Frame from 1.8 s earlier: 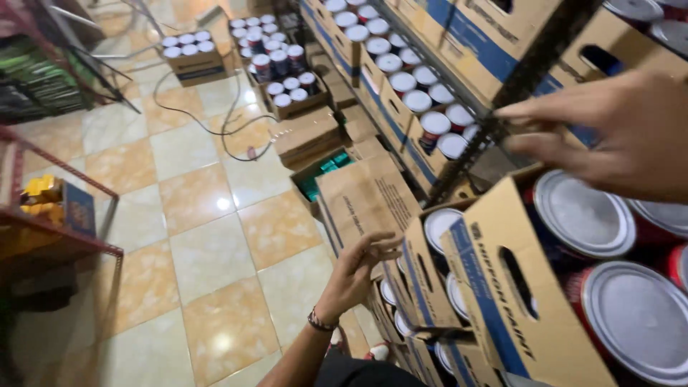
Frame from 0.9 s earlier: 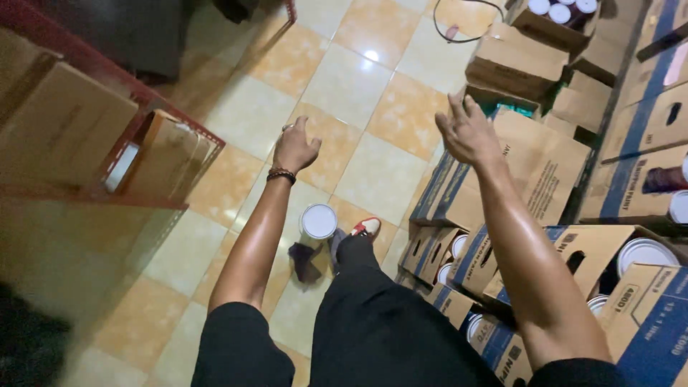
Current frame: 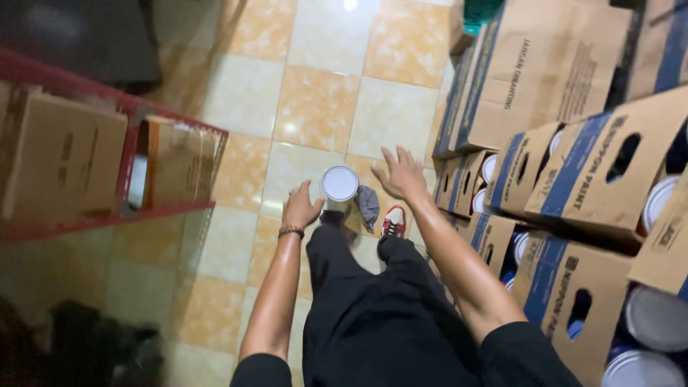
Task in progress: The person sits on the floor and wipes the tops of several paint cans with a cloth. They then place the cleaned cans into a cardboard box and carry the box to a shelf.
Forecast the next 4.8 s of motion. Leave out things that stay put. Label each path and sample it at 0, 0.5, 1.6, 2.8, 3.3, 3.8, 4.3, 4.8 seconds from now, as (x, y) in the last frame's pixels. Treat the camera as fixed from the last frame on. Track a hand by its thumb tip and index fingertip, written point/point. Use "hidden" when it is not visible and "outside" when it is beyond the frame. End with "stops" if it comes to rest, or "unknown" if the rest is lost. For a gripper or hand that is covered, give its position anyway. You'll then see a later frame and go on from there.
green paint pail with white lid: (340, 186) (340, 186) (340, 186) (340, 186) (342, 143) (339, 164) (339, 207) (347, 178)
purple-grey cloth rags: (357, 211) (357, 211) (357, 211) (313, 165) (315, 157) (317, 168) (317, 200) (317, 148)
left hand: (321, 199)/(309, 182) (288, 244)/(283, 228) (330, 183)/(326, 175) (319, 166)/(312, 167) (320, 162)/(318, 165) (320, 170)/(320, 173) (325, 202)/(322, 205) (326, 166)/(326, 170)
right hand: (374, 166)/(383, 149) (348, 229)/(364, 216) (350, 164)/(358, 150) (332, 166)/(339, 166) (326, 169)/(336, 168) (321, 177)/(325, 177) (326, 211)/(327, 214) (329, 180)/(330, 186)

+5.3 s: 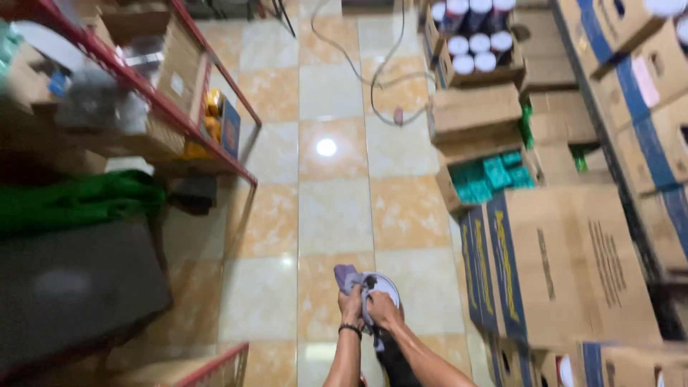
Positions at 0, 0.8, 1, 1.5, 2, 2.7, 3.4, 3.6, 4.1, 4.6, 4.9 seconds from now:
green paint pail with white lid: (385, 290) (411, 118) (415, 86) (417, 19) outside outside (422, 46) (420, 60) stops
purple-grey cloth rags: (353, 284) (385, 142) (387, 115) (387, 62) outside outside (399, 41) (397, 48) (403, 29) (421, 62) (423, 52)
left hand: (355, 282)/(355, 280) (393, 138)/(389, 141) (393, 106)/(388, 111) (394, 52)/(388, 58) outside outside (403, 38)/(399, 45) (402, 45)/(398, 50) (405, 20)/(402, 29) (366, 48)/(367, 61) (349, 59)/(348, 71)
right hand: (364, 296)/(369, 300) (398, 149)/(397, 161) (397, 117)/(397, 131) (400, 50)/(401, 65) outside/(412, 11) (421, 4)/(424, 19) (419, 55)/(421, 65) (415, 66)/(418, 75) (415, 19)/(416, 26) (414, 42)/(422, 50) (418, 31)/(422, 40)

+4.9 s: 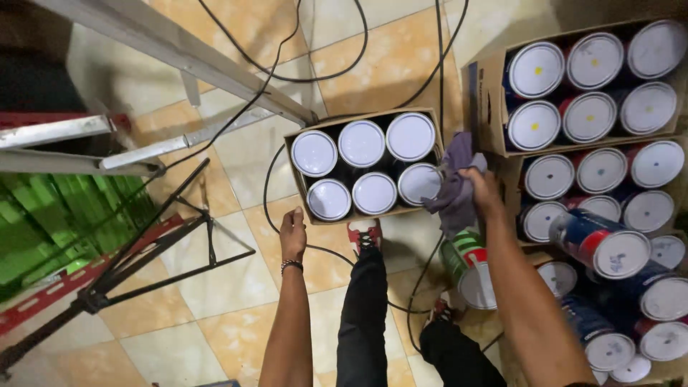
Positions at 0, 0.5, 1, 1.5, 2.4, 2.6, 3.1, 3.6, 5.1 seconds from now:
green paint pail with white lid: (471, 271) (471, 271) (471, 271) (471, 271) (471, 271) (471, 271) (471, 271) (471, 271) (424, 221)
purple-grey cloth rags: (456, 185) (447, 174) (434, 205) (427, 211) (384, 250) (383, 247) (377, 248) (400, 255) (415, 226)
cardboard box of six plain-lidded paint cans: (365, 167) (372, 164) (373, 195) (363, 197) (329, 239) (327, 236) (317, 240) (326, 232) (231, 252)
left hand: (300, 207)/(300, 210) (302, 155)/(316, 159) (311, 167)/(306, 184) (292, 175)/(297, 191) (264, 217)/(274, 222) (263, 219)/(273, 225) (260, 231)/(267, 234) (285, 235)/(273, 226) (420, 226)/(407, 230)
right hand: (456, 170)/(462, 166) (457, 160)/(456, 161) (441, 175)/(450, 183) (434, 189)/(448, 199) (384, 224)/(398, 227) (385, 227)/(397, 230) (380, 229)/(392, 235) (397, 244)/(410, 242) (423, 233)/(413, 240)

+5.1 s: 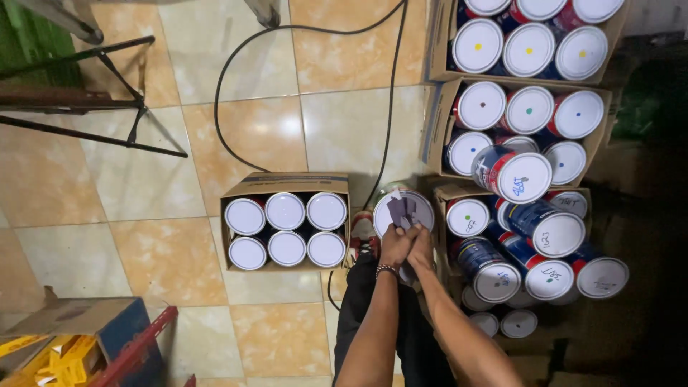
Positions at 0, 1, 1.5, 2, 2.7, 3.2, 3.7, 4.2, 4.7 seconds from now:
green paint pail with white lid: (403, 213) (266, 161) (260, 177) stops
purple-grey cloth rags: (402, 214) (260, 179) (270, 213) (269, 236) (450, 78) outside outside outside outside
left hand: (406, 214)/(395, 219) (276, 183)/(279, 194) (268, 190)/(272, 205) (281, 228)/(281, 234) (488, 60)/(420, 88) outside outside outside outside
right hand: (411, 220)/(403, 228) (274, 200)/(278, 195) (271, 217)/(281, 209) (275, 255)/(281, 241) (442, 105)/(445, 104) outside outside outside/(615, 5) outside/(554, 43)

